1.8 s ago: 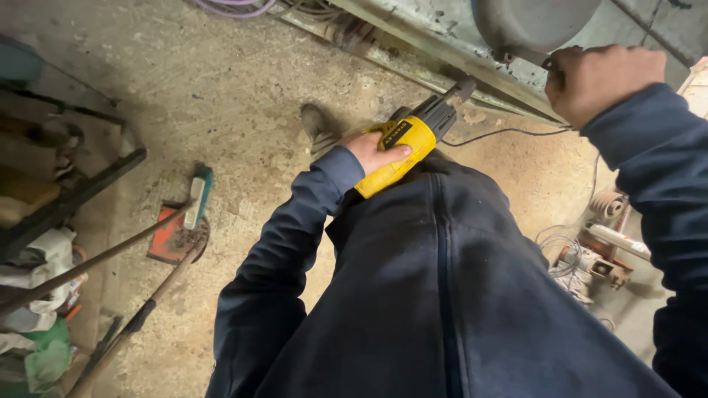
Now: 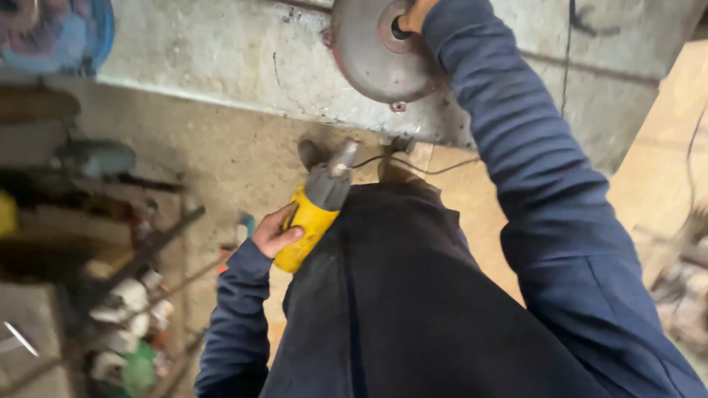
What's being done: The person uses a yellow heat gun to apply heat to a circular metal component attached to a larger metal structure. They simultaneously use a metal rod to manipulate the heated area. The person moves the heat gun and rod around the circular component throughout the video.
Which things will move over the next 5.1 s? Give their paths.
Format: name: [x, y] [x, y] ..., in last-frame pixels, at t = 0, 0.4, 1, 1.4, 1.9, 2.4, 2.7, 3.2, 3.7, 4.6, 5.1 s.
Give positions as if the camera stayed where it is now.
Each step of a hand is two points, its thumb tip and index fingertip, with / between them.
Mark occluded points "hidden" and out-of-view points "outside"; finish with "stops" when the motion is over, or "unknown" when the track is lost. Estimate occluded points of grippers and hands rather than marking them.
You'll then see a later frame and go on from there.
yellow heat gun: [316, 210] [287, 212] [280, 194] [283, 193] [284, 194] [278, 195] [278, 193] [276, 192] [253, 187] [254, 185] [246, 180]
knife with dark handle: hidden hidden [359, 221] [375, 197] [361, 196] [367, 175] [360, 174] [350, 165] [356, 166] [359, 174] [354, 176]
left hand: [300, 233]/[303, 206] [266, 223]/[279, 206] [260, 206]/[275, 199] [266, 209]/[280, 205] [267, 209]/[279, 199] [260, 208]/[273, 199] [259, 207]/[273, 200] [256, 206]/[270, 198] [229, 207]/[253, 190] [225, 205]/[249, 184] [216, 200]/[243, 177]

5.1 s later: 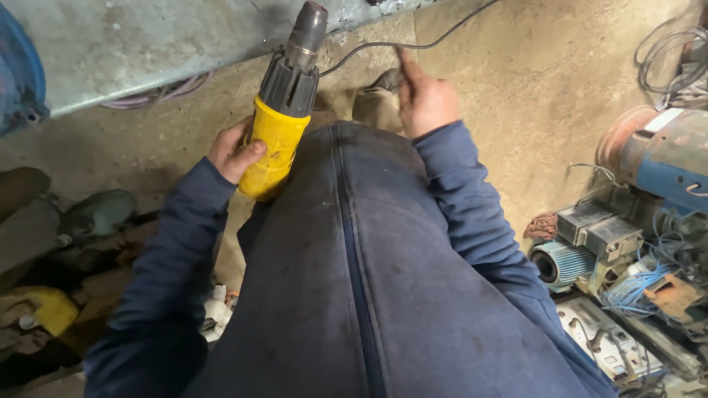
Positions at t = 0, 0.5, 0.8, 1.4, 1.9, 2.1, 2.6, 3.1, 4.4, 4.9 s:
yellow heat gun: [281, 115] [275, 113] [271, 111] [263, 109] [278, 107] [284, 118] [290, 127] [294, 128] [303, 139] [306, 138]
knife with dark handle: [396, 46] [393, 24] [409, 16] [407, 31] [406, 42] [401, 45] [396, 55] [390, 52] [403, 41] [511, 48]
left hand: [263, 146]/[274, 118] [254, 144]/[271, 117] [252, 143]/[268, 118] [243, 139]/[265, 117] [261, 140]/[272, 116] [265, 147]/[274, 119] [276, 156]/[279, 131] [280, 157]/[283, 131] [293, 168]/[291, 146] [296, 163]/[295, 141]
right hand: [408, 72]/[407, 41] [415, 48]/[410, 23] [416, 51]/[407, 24] [413, 54]/[404, 26] [407, 77]/[403, 45] [400, 82]/[404, 55] [407, 77]/[400, 51] [399, 79]/[394, 51] [425, 60]/[401, 42] [500, 59]/[507, 39]

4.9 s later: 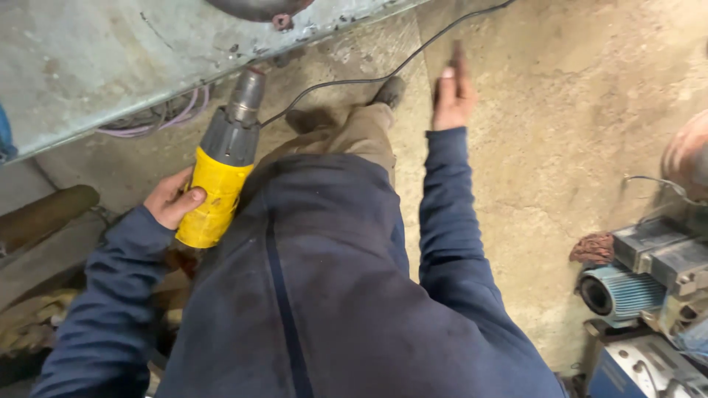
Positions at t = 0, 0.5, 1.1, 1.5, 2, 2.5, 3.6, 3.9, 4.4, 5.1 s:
yellow heat gun: [222, 166] [271, 166] [277, 171] [261, 156] [245, 158] [249, 157] [247, 152] [247, 156] stops
knife with dark handle: [457, 55] [434, 46] [467, 43] [383, 53] [332, 10] [298, 24] [302, 39] [307, 32] [325, 35] [331, 23]
left hand: [203, 192]/[218, 168] [255, 190]/[260, 167] [265, 191]/[273, 172] [250, 174]/[261, 159] [233, 180]/[245, 163] [236, 178]/[248, 164] [235, 175]/[246, 162] [234, 178]/[243, 163] [230, 180]/[239, 164] [235, 178]/[243, 159]
right hand: [444, 69]/[455, 45] [434, 82]/[439, 57] [462, 66]/[470, 58] [390, 80]/[385, 79] [342, 35]/[343, 48] [325, 36]/[331, 40] [323, 57]/[328, 49] [321, 57]/[328, 54] [338, 55]/[342, 49] [340, 49]/[348, 48]

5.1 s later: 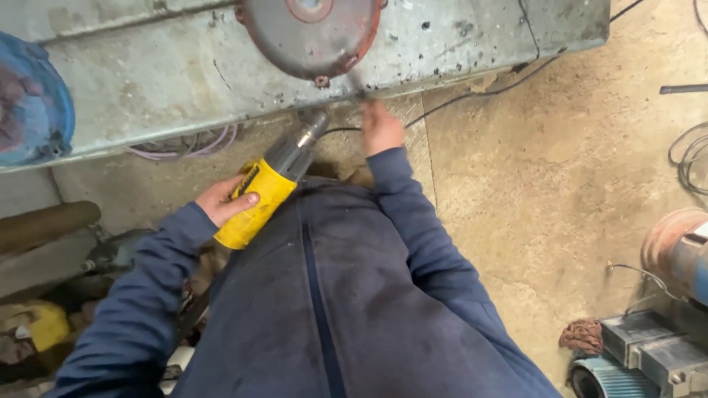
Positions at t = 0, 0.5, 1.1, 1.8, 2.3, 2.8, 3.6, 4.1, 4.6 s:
yellow heat gun: [269, 185] [282, 184] [305, 193] [302, 195] [264, 165] [256, 161] [249, 154] [251, 162] [251, 161]
knife with dark handle: [360, 86] [394, 28] [338, 50] [333, 34] [362, 39] [327, 114] [319, 102] [336, 84] [336, 83]
left hand: [255, 197]/[262, 183] [269, 198]/[273, 184] [298, 209]/[296, 199] [294, 209]/[295, 197] [240, 173]/[267, 180] [231, 170]/[258, 176] [224, 162]/[253, 173] [226, 174]/[253, 181] [228, 173]/[252, 178]
right hand: [363, 106]/[369, 107] [397, 52]/[408, 58] [357, 45]/[373, 45] [349, 37]/[372, 38] [368, 57]/[389, 64] [339, 114]/[358, 120] [328, 106]/[346, 112] [349, 96]/[366, 102] [348, 91]/[365, 97]

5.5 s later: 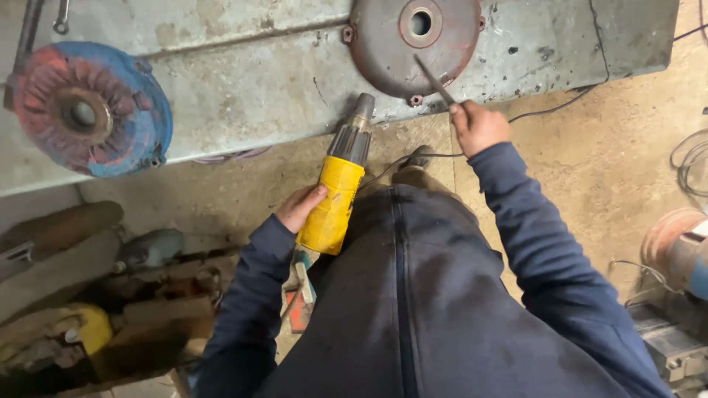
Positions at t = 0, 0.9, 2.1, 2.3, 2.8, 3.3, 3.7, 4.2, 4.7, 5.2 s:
yellow heat gun: [341, 175] [340, 172] [346, 176] [345, 176] [350, 173] [392, 130] [426, 142] [435, 137] [436, 147] [432, 146]
knife with dark handle: [440, 88] [418, 102] [430, 83] [439, 81] [480, 40] outside outside outside [487, 35] [477, 41]
left hand: [323, 188]/[339, 190] [323, 188]/[340, 191] [328, 191]/[339, 192] [327, 191]/[339, 191] [333, 186]/[344, 185] [374, 152]/[388, 152] [416, 158]/[420, 162] [432, 156]/[432, 157] [430, 162]/[430, 165] [424, 161]/[425, 167]
right hand: [450, 110]/[455, 117] [426, 111]/[437, 120] [434, 102]/[444, 107] [434, 104]/[442, 104] [487, 56]/[497, 55] outside outside outside [503, 43]/[504, 43] [487, 45]/[469, 62]

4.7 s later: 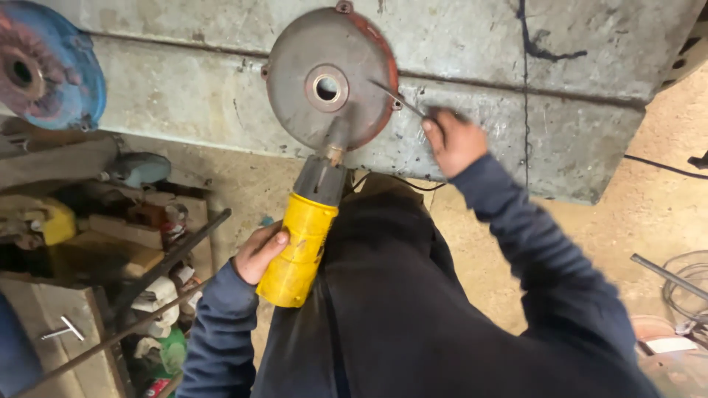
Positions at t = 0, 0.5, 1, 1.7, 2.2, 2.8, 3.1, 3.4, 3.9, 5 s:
yellow heat gun: [310, 214] [307, 212] [284, 209] [238, 239] [217, 235] [215, 235] [214, 236] [218, 231] [234, 237] [245, 219]
knife with dark handle: [412, 107] [400, 109] [388, 114] [329, 171] [335, 159] [331, 154] [340, 154] [352, 155] [344, 159] [305, 138]
left hand: [285, 234]/[304, 228] [279, 231]/[299, 227] [256, 234]/[283, 223] [208, 259]/[239, 238] [189, 245]/[211, 235] [189, 246]/[208, 237] [188, 246]/[208, 238] [192, 246]/[208, 237] [211, 248]/[230, 240] [229, 236]/[245, 223]
right hand: [423, 123]/[430, 120] [408, 117]/[388, 129] [399, 135]/[393, 157] [349, 180]/[352, 180] [340, 179]/[342, 183] [341, 172]/[343, 169] [336, 174]/[336, 173] [349, 177]/[350, 171] [362, 169]/[368, 171] [310, 154]/[328, 147]

